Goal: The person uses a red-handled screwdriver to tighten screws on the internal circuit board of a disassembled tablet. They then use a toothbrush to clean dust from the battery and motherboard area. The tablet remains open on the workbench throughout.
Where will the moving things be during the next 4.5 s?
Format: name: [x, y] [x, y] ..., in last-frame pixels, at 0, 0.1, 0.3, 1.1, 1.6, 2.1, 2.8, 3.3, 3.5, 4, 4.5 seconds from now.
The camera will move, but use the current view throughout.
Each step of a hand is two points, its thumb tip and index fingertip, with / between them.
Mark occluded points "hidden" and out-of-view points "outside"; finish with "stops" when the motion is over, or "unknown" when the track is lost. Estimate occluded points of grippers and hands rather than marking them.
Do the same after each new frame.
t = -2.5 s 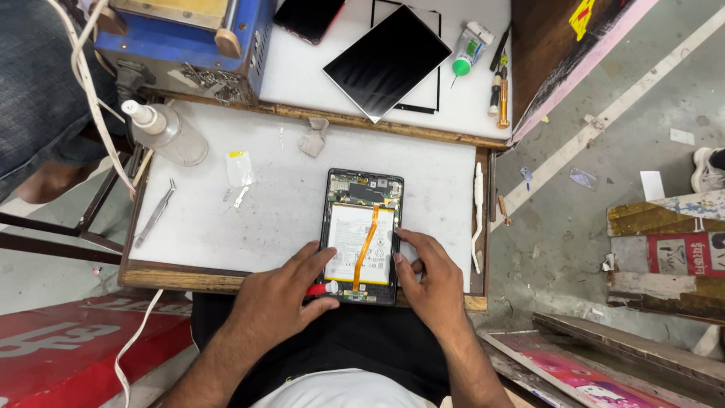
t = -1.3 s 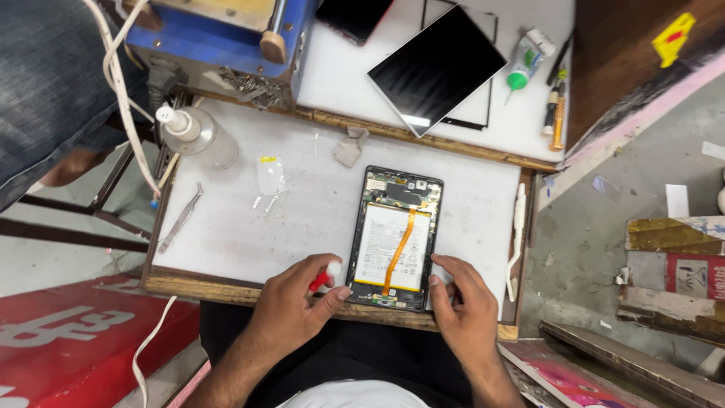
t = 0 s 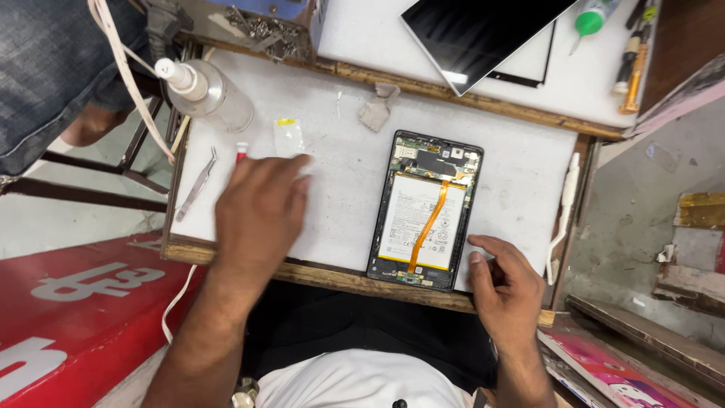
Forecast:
red-handled screwdriver: [239, 162] [243, 186] stops
left hand: [305, 181]/[301, 158] [344, 175]/[346, 156] [351, 166]/[353, 160] [327, 182]/[326, 165] [398, 178]/[399, 173] [402, 174]/[395, 176] [381, 211]/[391, 184] [376, 289]/[394, 244] [378, 279]/[395, 256] [386, 289]/[399, 273] [383, 286]/[396, 275]
right hand: [476, 255]/[476, 240] [476, 254]/[476, 240] [477, 254]/[475, 239] [475, 255]/[475, 241] [474, 258]/[472, 243] [473, 259]/[470, 244] [473, 259]/[470, 246] [468, 271]/[465, 254] stops

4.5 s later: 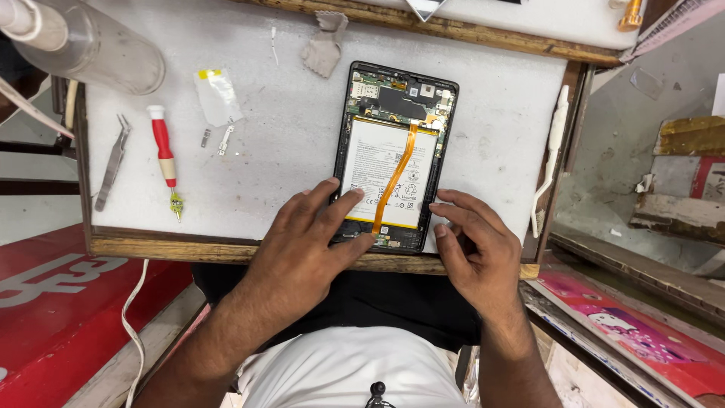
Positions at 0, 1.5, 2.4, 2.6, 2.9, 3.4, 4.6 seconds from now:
opened black tablet: [394, 159] [388, 162] [388, 162] [388, 162] [388, 162] [385, 164] [372, 169]
left hand: [353, 255]/[366, 241] [334, 224]/[337, 204] [441, 400]/[461, 389] outside [316, 190]/[315, 146] [335, 170]/[352, 128] [401, 166]/[435, 135]
right hand: [441, 226]/[436, 208] [491, 178]/[498, 145] [494, 179]/[489, 166] [490, 177]/[488, 164] [483, 178]/[479, 163] [478, 180]/[475, 167] [466, 188]/[467, 169]

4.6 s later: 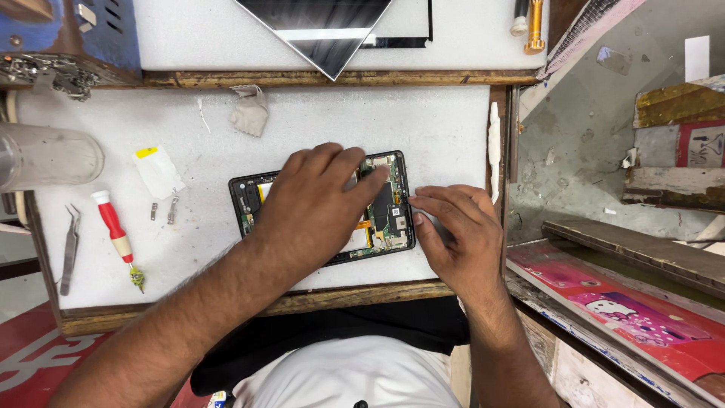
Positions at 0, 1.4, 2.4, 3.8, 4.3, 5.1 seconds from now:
red-handled screwdriver: [118, 238] [78, 241] [345, 160] hidden hidden [384, 162]
left hand: [350, 204]/[377, 170] [102, 248]/[58, 232] [360, 172]/[341, 141] [378, 177]/[411, 150] [383, 176]/[408, 145] [388, 191]/[428, 151]

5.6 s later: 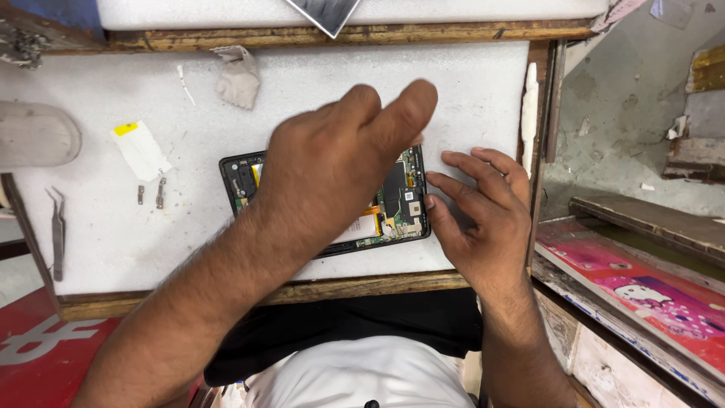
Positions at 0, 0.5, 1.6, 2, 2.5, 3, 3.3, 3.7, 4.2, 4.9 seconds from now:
red-handled screwdriver: hidden hidden hidden hidden [367, 144] [374, 132] [376, 126] hidden hidden hidden
left hand: [402, 141]/[421, 86] [394, 139]/[423, 108] [401, 140]/[406, 102] [389, 140]/[398, 94] [405, 156]/[370, 106] [406, 145]/[377, 98] [400, 136]/[384, 92] [409, 149]/[449, 131] [413, 144]/[465, 114] [420, 127]/[468, 91]
right hand: [429, 200]/[431, 177] [429, 198]/[431, 173] [429, 197]/[431, 173] [427, 197]/[429, 171] [426, 196]/[436, 168] [436, 190]/[449, 185] [429, 195]/[449, 192] [447, 186]/[457, 200] [439, 188]/[453, 190] [438, 188]/[449, 182]

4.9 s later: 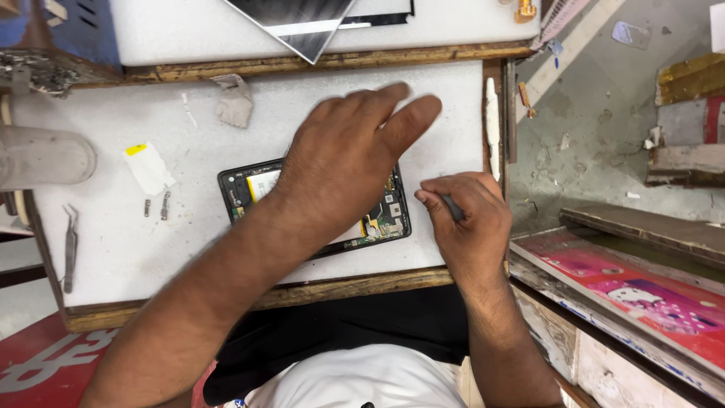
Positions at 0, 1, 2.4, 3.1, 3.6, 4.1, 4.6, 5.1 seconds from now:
red-handled screwdriver: hidden hidden [365, 137] [301, 219] [64, 256] [73, 250] [89, 253] [96, 262]
left hand: [394, 135]/[428, 101] [406, 140]/[403, 104] [398, 142]/[369, 107] [327, 227]/[285, 205] [50, 251]/[19, 261] [74, 242]/[35, 248] [110, 236]/[59, 218] [268, 99]/[248, 82]
right hand: [418, 192]/[427, 185] [448, 186]/[434, 177] [433, 190]/[431, 169] [438, 183]/[439, 171] [232, 235]/[222, 226] [222, 211]/[182, 204] [412, 144]/[387, 128] [471, 193]/[459, 182]

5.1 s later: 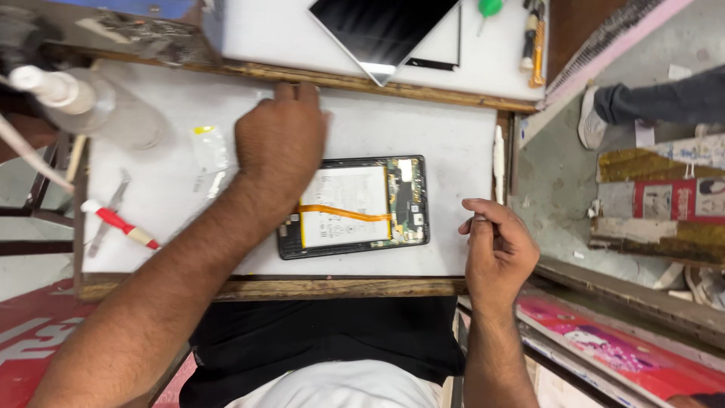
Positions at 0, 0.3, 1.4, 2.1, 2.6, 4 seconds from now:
white toothbrush: [500, 178] [501, 189] [463, 262] [401, 273] [399, 265] [359, 164]
left hand: [316, 113]/[302, 96] [314, 146]/[294, 124] [400, 259]/[419, 238] [375, 285]/[394, 293] [377, 275]/[401, 282] [310, 173]/[350, 159]
right hand: [480, 214]/[472, 203] [486, 226]/[498, 207] [499, 268]/[499, 264] [440, 255]/[436, 242] [418, 252]/[434, 219] [381, 240]/[386, 209]

